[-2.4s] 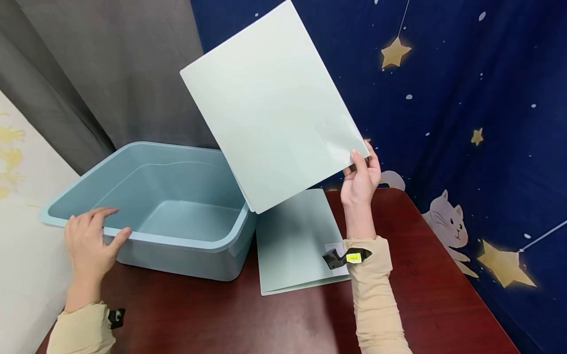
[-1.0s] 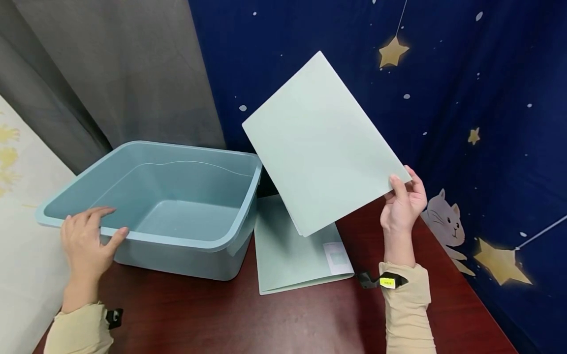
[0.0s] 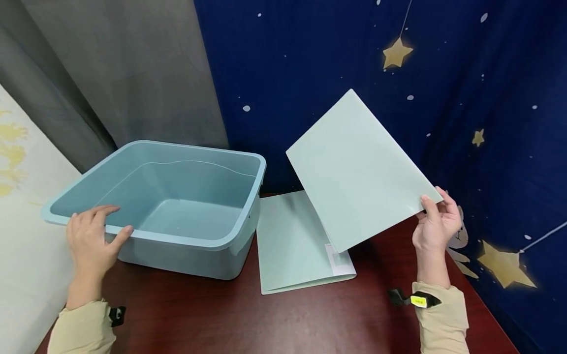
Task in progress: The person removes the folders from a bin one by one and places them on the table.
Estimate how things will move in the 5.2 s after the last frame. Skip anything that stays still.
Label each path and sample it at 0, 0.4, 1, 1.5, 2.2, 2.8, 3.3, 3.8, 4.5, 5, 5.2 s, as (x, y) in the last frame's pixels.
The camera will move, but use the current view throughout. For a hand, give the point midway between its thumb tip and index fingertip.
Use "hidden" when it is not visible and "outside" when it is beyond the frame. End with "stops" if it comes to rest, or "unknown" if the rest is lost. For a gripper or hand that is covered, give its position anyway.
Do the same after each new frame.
pale green folder: (356, 176) (368, 187) (383, 201) (386, 207) (385, 214) (383, 218) (383, 222) (383, 224) (382, 228) (382, 229) (379, 232)
right hand: (426, 191) (435, 202) (449, 218) (449, 226) (445, 229) (440, 232) (439, 236) (437, 240) stops

